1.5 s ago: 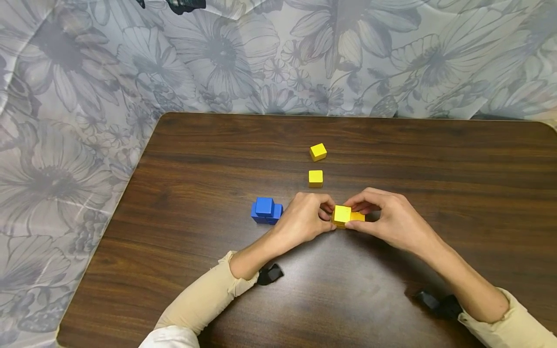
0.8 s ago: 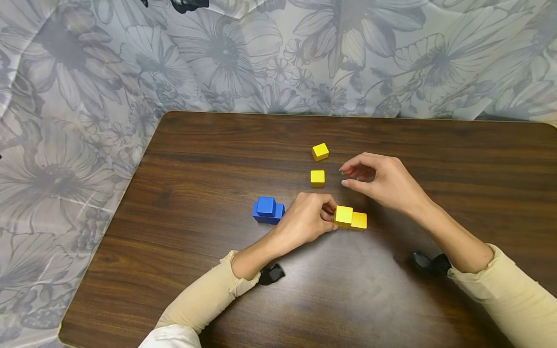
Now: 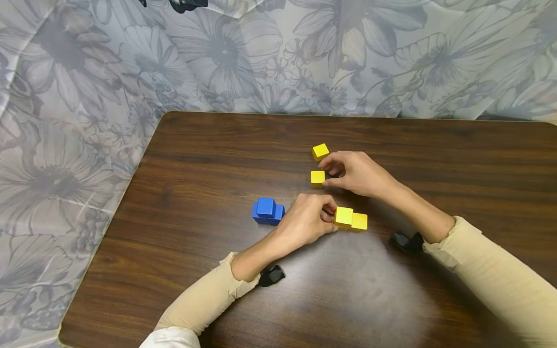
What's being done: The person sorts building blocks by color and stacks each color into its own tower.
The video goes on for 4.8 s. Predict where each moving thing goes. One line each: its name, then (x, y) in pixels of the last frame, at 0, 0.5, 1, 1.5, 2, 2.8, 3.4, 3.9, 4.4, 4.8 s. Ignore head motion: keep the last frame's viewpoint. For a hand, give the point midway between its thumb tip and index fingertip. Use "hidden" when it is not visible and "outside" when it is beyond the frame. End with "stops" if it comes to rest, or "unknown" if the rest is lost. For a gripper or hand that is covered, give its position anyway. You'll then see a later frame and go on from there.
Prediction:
yellow block: (318, 179) (318, 178) (323, 176) (339, 179) (354, 186) (362, 207) (362, 217) stops
right hand: (331, 177) (328, 178) (334, 175) (350, 178) (366, 187) (375, 207) (374, 217) stops

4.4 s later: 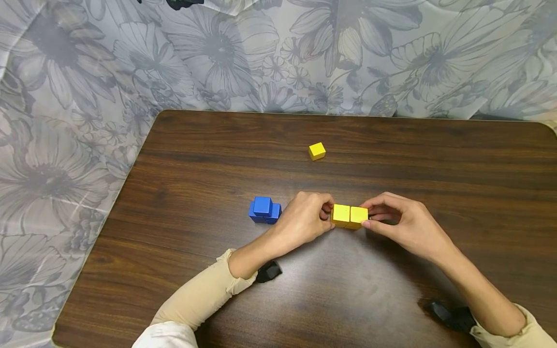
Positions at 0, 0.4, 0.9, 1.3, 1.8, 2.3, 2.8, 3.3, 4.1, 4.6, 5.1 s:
yellow block: (317, 151) (317, 151) (317, 151) (317, 151) (317, 151) (317, 151) (317, 151) (316, 151) (323, 152) (328, 155) (336, 159)
right hand: (370, 217) (369, 217) (372, 195) (367, 177) (356, 161) (343, 149) (332, 145) (326, 149) (332, 151) (337, 155) (346, 160)

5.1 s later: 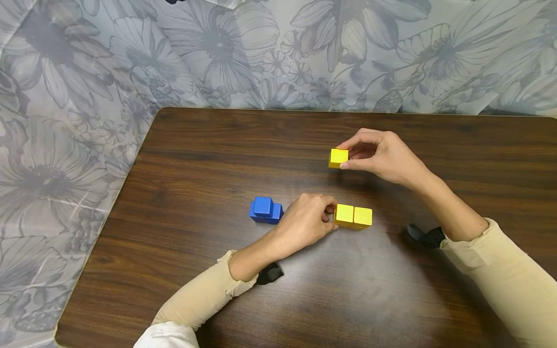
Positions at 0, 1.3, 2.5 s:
yellow block: (339, 159) (355, 199) (357, 213)
right hand: (349, 159) (367, 203) (367, 218)

